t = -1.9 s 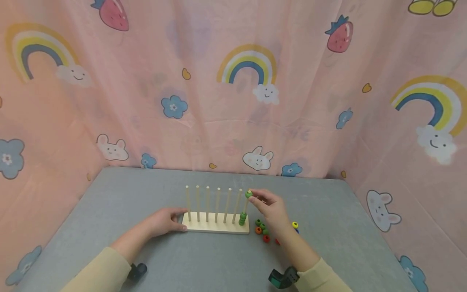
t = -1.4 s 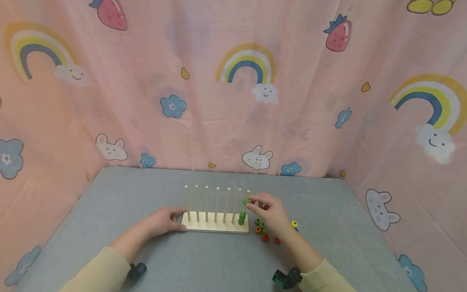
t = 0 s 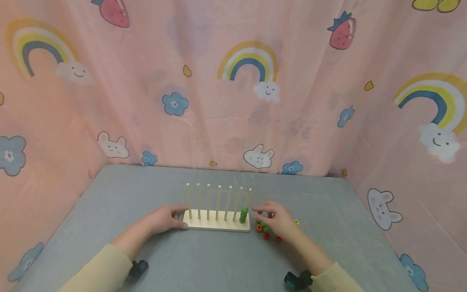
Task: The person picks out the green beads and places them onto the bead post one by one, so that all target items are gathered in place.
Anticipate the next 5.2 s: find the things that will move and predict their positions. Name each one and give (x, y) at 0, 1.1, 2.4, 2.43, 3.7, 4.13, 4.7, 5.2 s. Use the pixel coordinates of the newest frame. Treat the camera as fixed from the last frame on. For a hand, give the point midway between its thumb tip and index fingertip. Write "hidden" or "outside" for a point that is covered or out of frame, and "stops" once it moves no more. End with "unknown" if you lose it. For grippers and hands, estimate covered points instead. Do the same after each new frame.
green wooden bead: (266, 230) (266, 229) (269, 228) (269, 228) (256, 186) (252, 188) (250, 193) (247, 203)
right hand: (258, 213) (273, 230) (275, 228) (275, 227) (262, 187) (258, 189) (256, 194) (253, 204)

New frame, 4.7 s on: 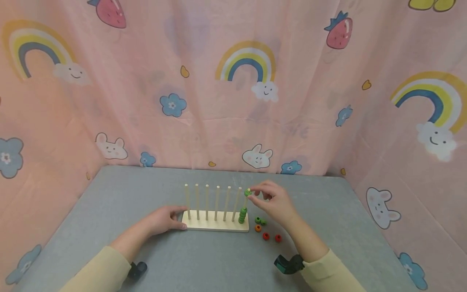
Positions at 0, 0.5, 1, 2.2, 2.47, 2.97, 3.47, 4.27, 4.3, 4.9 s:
green wooden bead: (248, 193) (246, 204) (245, 206) stops
green wooden bead: (263, 222) (263, 222) (263, 222) (263, 222) (263, 221) (264, 220) (265, 219) (264, 207) (264, 206) (256, 188)
right hand: (254, 194) (252, 205) (252, 208) (271, 221) (269, 223) (269, 223) (269, 221) (268, 208) (268, 206) (261, 188)

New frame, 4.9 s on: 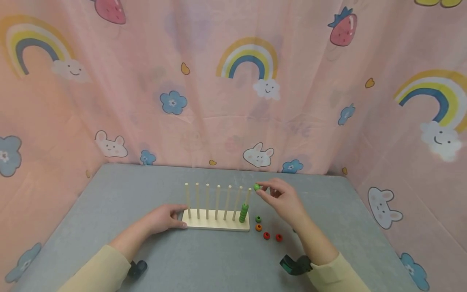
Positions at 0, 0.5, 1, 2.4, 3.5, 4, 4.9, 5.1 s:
green wooden bead: (257, 187) (251, 187) (249, 189) (246, 203) stops
green wooden bead: (258, 219) (258, 219) (258, 219) (258, 219) (258, 219) (259, 218) (259, 211) (258, 206)
right hand: (262, 188) (257, 187) (254, 189) (253, 204) (267, 218) (264, 220) (264, 212) (264, 207)

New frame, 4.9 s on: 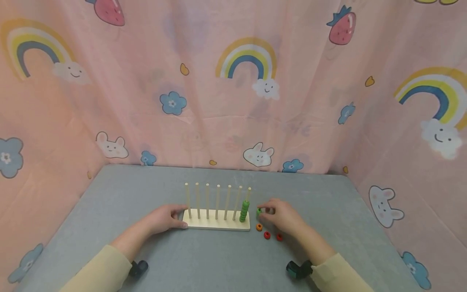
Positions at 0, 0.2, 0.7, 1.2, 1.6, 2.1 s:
green wooden bead: (259, 211) (258, 206) (258, 193) (254, 187) (250, 188) (248, 191)
right hand: (264, 212) (264, 207) (264, 194) (260, 188) (255, 188) (255, 191)

